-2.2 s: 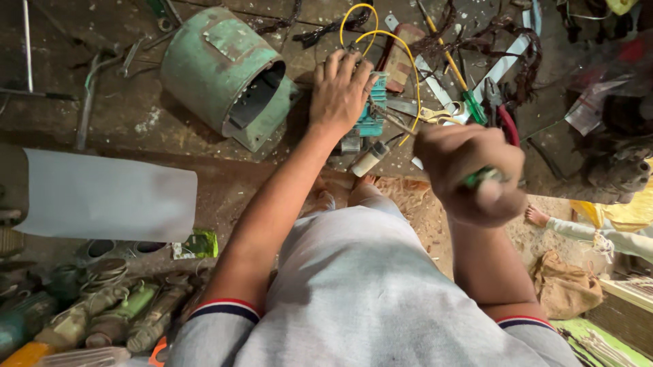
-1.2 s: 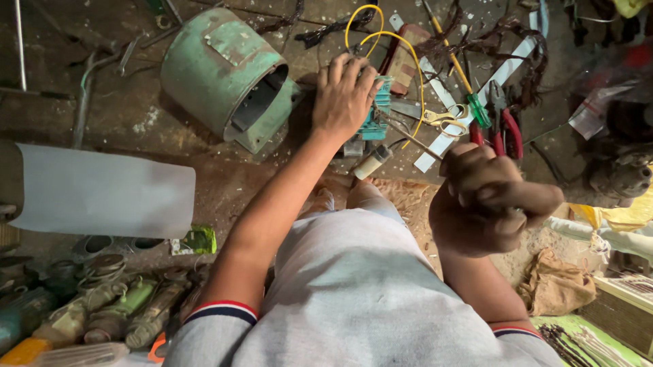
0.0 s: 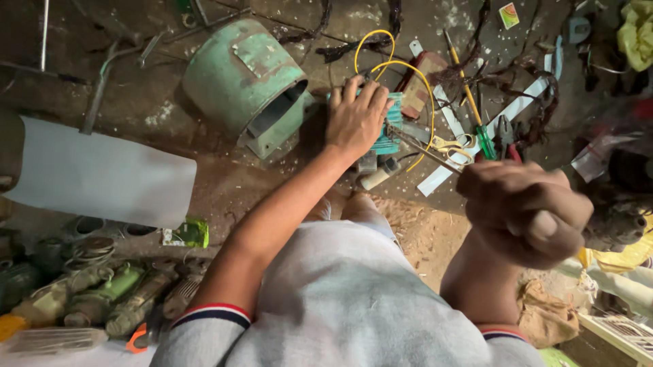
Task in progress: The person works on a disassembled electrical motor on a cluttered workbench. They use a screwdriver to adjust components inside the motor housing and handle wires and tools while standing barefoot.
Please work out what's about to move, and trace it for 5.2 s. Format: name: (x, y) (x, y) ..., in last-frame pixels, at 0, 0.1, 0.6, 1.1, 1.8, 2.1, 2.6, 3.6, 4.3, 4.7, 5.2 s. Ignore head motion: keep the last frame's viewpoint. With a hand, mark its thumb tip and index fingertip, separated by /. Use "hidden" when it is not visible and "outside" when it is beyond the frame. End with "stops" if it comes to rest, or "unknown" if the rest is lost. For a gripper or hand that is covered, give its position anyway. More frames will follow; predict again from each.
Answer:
long screwdriver with green handle: (449, 167) (443, 168) (440, 158) (435, 154) (445, 94) (442, 113) (448, 101) (449, 102) (451, 80) (454, 91) (444, 102)
left hand: (391, 103)/(382, 91) (391, 102)/(382, 91) (391, 92)/(379, 84) (390, 89)/(378, 80) (385, 77)/(383, 56) (382, 78)/(381, 63) (382, 82)/(381, 71) (381, 77)/(379, 71) (392, 95)/(394, 88) stops
right hand: (538, 221)/(516, 229) (538, 221)/(513, 228) (519, 195)/(483, 204) (530, 169)/(492, 181) (509, 73)/(478, 68) (498, 59)/(471, 71) (493, 29)/(470, 49) (488, 55)/(466, 56) (548, 8)/(493, 42) (539, 29)/(485, 57) (547, 22)/(499, 46)

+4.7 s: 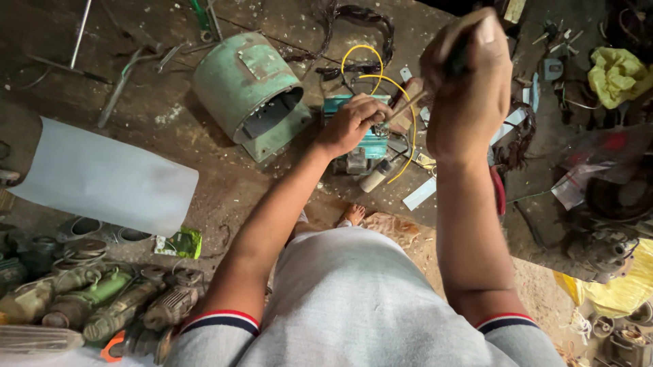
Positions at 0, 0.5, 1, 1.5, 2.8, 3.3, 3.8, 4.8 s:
long screwdriver with green handle: (420, 96) (414, 108) (411, 110) (410, 108) (411, 106) (418, 95) (423, 89) (435, 82)
left hand: (384, 116)/(386, 113) (384, 116)/(387, 111) (386, 114)/(386, 111) (387, 114)/(386, 110) (387, 130)/(385, 120) (389, 129)/(382, 118) stops
right hand: (484, 43)/(447, 69) (495, 41)/(460, 61) (493, 44)/(451, 66) (481, 66)/(458, 72) (481, 60)/(448, 67) (493, 37)/(455, 68) (488, 23)/(467, 27) (513, 9)/(475, 35)

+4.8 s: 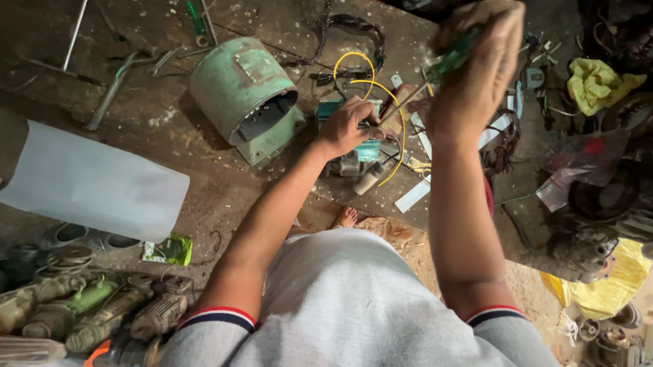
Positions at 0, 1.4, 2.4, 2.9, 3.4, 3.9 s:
long screwdriver with green handle: (424, 86) (411, 109) (412, 94) (426, 83) (434, 102) (444, 138)
left hand: (384, 134)/(373, 121) (369, 128)/(374, 120) (372, 125)/(372, 117) (374, 125)/(374, 118) (370, 149)/(376, 121) (368, 148)/(370, 129)
right hand: (495, 18)/(460, 43) (490, 62)/(459, 70) (479, 34)/(445, 50) (490, 29)/(457, 45) (517, 81)/(488, 67) (493, 152)/(503, 129)

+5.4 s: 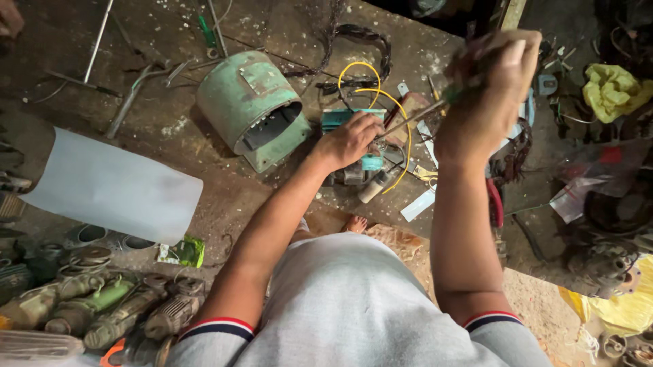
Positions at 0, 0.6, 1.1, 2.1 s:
long screwdriver with green handle: (437, 105) (424, 126) (524, 154) (437, 145)
left hand: (370, 145)/(378, 132) (366, 139)/(377, 127) (373, 144)/(363, 138) (362, 140)/(350, 142)
right hand: (513, 55)/(472, 77) (528, 70)/(460, 109) (611, 168)/(595, 166) (468, 188)/(487, 180)

